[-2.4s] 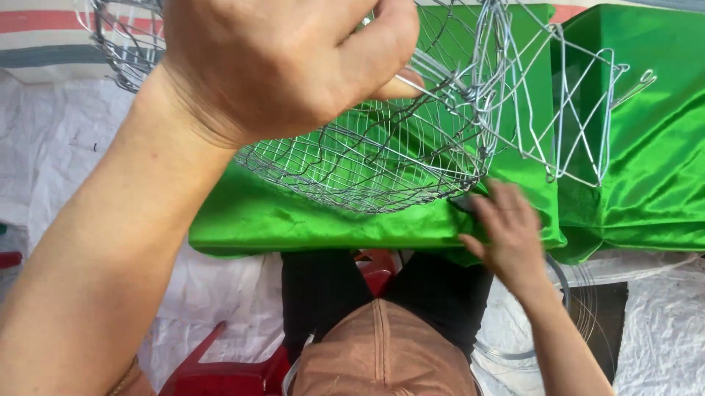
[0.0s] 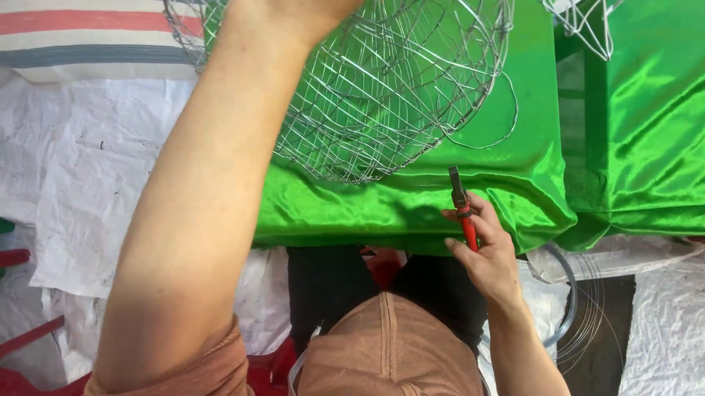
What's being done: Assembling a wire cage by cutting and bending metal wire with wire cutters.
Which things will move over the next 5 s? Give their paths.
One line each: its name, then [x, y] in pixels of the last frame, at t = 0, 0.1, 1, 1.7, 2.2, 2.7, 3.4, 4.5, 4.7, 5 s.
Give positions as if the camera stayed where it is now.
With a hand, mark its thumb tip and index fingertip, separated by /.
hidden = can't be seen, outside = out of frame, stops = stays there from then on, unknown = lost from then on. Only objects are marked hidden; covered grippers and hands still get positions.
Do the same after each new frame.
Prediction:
silver wire cage: hidden hidden [361, 51] [363, 56] [381, 50] [411, 41] [437, 61] [443, 64] [444, 57] [444, 53]
red-handled wire cutters: [464, 211] [461, 209] [448, 190] [437, 194] [435, 195] [433, 203] [438, 211] [438, 210] [439, 208] [433, 205]
right hand: [449, 243]/[447, 214] [448, 240]/[445, 211] [462, 215]/[443, 194] [457, 219]/[441, 204] [453, 220]/[443, 207] [455, 218]/[441, 219] [438, 237]/[438, 229] [445, 231]/[442, 222] [444, 227]/[444, 221] [433, 226]/[434, 218]

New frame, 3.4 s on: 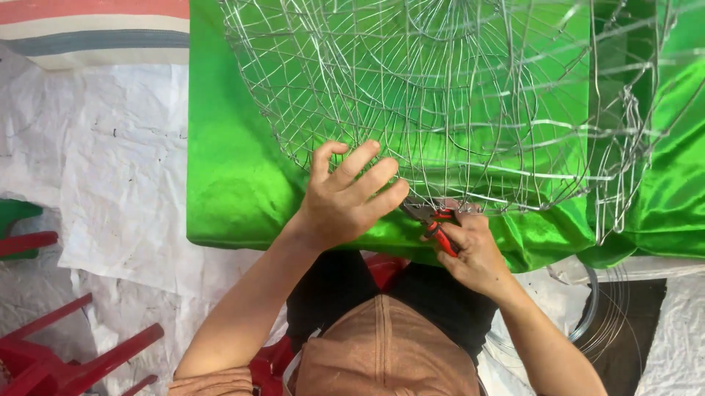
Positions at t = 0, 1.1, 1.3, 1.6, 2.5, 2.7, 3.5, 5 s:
left hand: [400, 183]/[404, 186] [408, 189]/[411, 188] [421, 195]/[417, 188] [424, 197]/[418, 184] [418, 198]/[410, 190] [418, 198]/[410, 189] [417, 199]/[410, 193] [419, 203]/[409, 199]
right hand: [436, 252]/[435, 245] [444, 245]/[440, 237] [442, 242]/[443, 236] [430, 241]/[431, 233] [434, 248]/[433, 237] [433, 239]/[429, 230] [437, 232]/[430, 222] [429, 238]/[426, 227]

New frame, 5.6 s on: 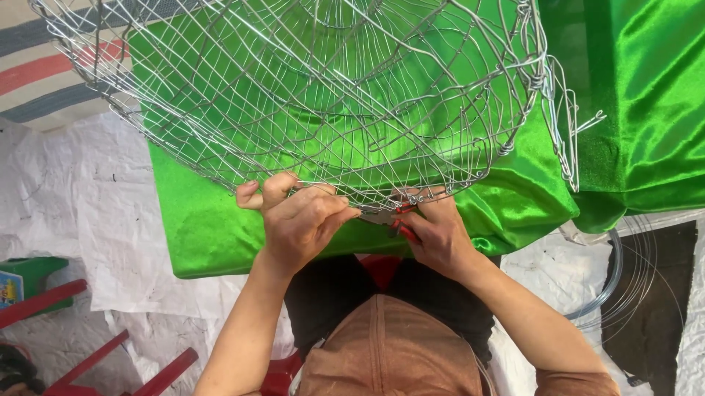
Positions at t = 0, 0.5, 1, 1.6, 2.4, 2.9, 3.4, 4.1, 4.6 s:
silver wire cage: [314, 66] [315, 71] [313, 71] [289, 53] [199, 6] outside [299, 140] [289, 148] [279, 152]
red-handled wire cutters: [397, 220] [399, 221] [405, 215] [436, 254] [501, 183] [555, 182] [548, 155] [529, 156] [518, 134]
left hand: [358, 211]/[350, 207] [359, 215]/[352, 209] [266, 64]/[158, 41] outside outside [286, 155]/[259, 167] [342, 277]/[343, 268] [132, 248]/[104, 202] [112, 136]/[147, 45]
right hand: [394, 222]/[389, 218] [396, 224]/[393, 217] [421, 216]/[409, 212] [443, 282]/[419, 256] [469, 219]/[473, 191] [505, 214]/[515, 186] [504, 188]/[515, 161] [502, 185]/[509, 169] [490, 161]/[492, 143]

